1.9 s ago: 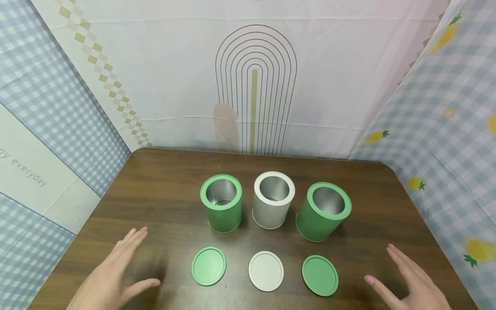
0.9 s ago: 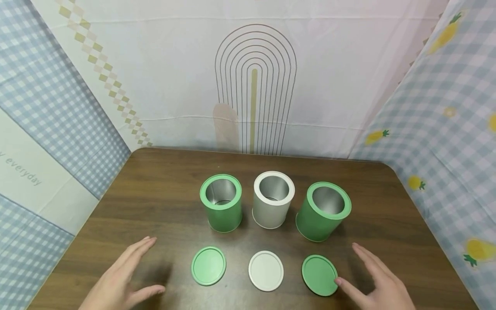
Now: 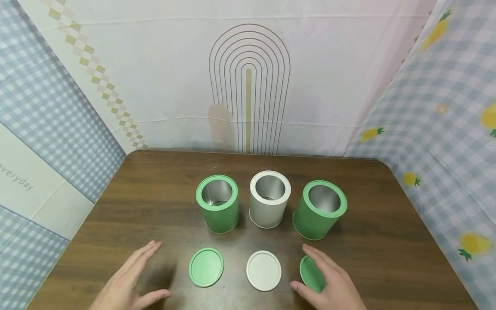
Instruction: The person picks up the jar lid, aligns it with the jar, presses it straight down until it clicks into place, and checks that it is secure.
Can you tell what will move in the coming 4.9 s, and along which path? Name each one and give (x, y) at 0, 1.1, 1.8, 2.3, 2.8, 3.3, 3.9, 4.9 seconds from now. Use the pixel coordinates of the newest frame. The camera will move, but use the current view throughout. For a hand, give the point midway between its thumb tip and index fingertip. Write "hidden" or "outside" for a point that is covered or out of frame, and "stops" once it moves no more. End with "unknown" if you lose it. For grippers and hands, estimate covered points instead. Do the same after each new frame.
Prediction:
left hand: (168, 267) (172, 272) (179, 273) (182, 275) (187, 276) (189, 276) (190, 272) (193, 271)
right hand: (298, 263) (269, 267) (258, 269) (252, 271) (250, 273) (249, 274) (246, 273) (239, 274)

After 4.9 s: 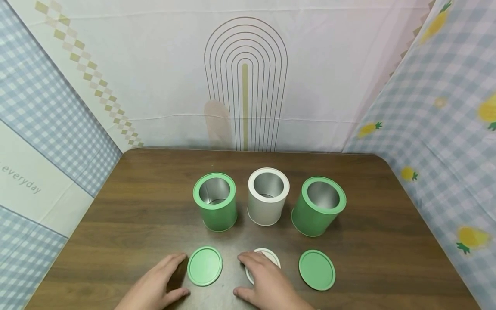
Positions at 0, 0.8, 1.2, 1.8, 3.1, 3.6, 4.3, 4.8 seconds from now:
left hand: (191, 271) (193, 269) (194, 266) (196, 265) (201, 263) (201, 264) (201, 263) (204, 261)

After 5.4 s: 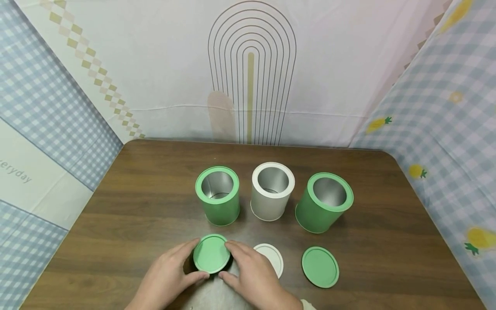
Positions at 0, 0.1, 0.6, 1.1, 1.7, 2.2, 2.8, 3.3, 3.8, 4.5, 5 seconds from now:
green round jar lid: (212, 254) (212, 254) (212, 253) (211, 252) (210, 250) (211, 247) (209, 244) (208, 242) (208, 241) (208, 237) (207, 233)
left hand: (206, 256) (207, 257) (208, 257) (207, 256) (205, 256) (205, 253) (205, 248) (203, 246) (199, 245) (200, 241) (200, 237)
right hand: (224, 257) (225, 256) (224, 255) (223, 256) (223, 254) (223, 252) (222, 250) (221, 248) (221, 247) (222, 241) (221, 237)

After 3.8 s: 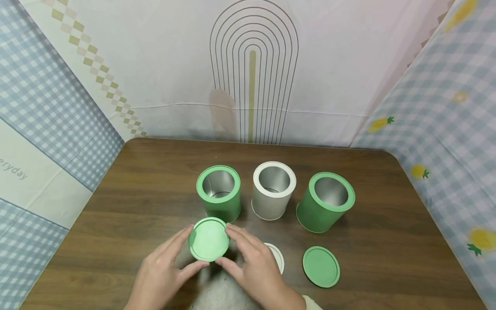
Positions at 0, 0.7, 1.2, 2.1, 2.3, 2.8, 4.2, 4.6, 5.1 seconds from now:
green round jar lid: (209, 239) (209, 235) (209, 231) (211, 226) (212, 224) (213, 224) (213, 214) (213, 212) (212, 208)
left hand: (200, 244) (202, 239) (201, 236) (203, 230) (204, 229) unknown
right hand: (222, 245) (223, 240) (222, 236) (225, 232) (225, 230) (225, 230) (223, 219) unknown

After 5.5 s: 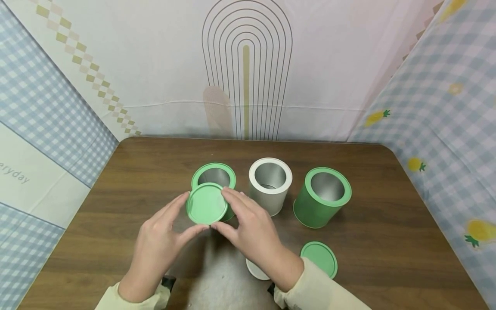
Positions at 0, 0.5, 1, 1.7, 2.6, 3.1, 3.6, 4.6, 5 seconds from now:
green round jar lid: (207, 204) (205, 200) (208, 195) (211, 190) (212, 187) (212, 185) (212, 183) (212, 178) (213, 178)
left hand: (199, 209) (197, 206) (202, 201) (204, 196) (206, 191) (206, 188) (206, 186) unknown
right hand: (219, 209) (217, 205) (220, 199) (222, 195) (222, 190) (222, 187) (222, 185) (223, 180) (224, 179)

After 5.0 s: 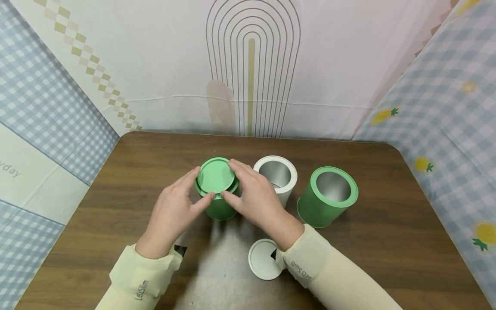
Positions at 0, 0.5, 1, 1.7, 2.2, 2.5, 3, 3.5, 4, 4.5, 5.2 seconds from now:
left hand: (208, 180) (206, 180) (205, 180) (208, 179) (208, 180) (208, 180) (211, 173) (211, 174) (218, 181) (225, 185) (233, 191)
right hand: (227, 177) (227, 177) (227, 177) (228, 179) (227, 179) (227, 178) (229, 171) (233, 171) (239, 177) (243, 181) (258, 186)

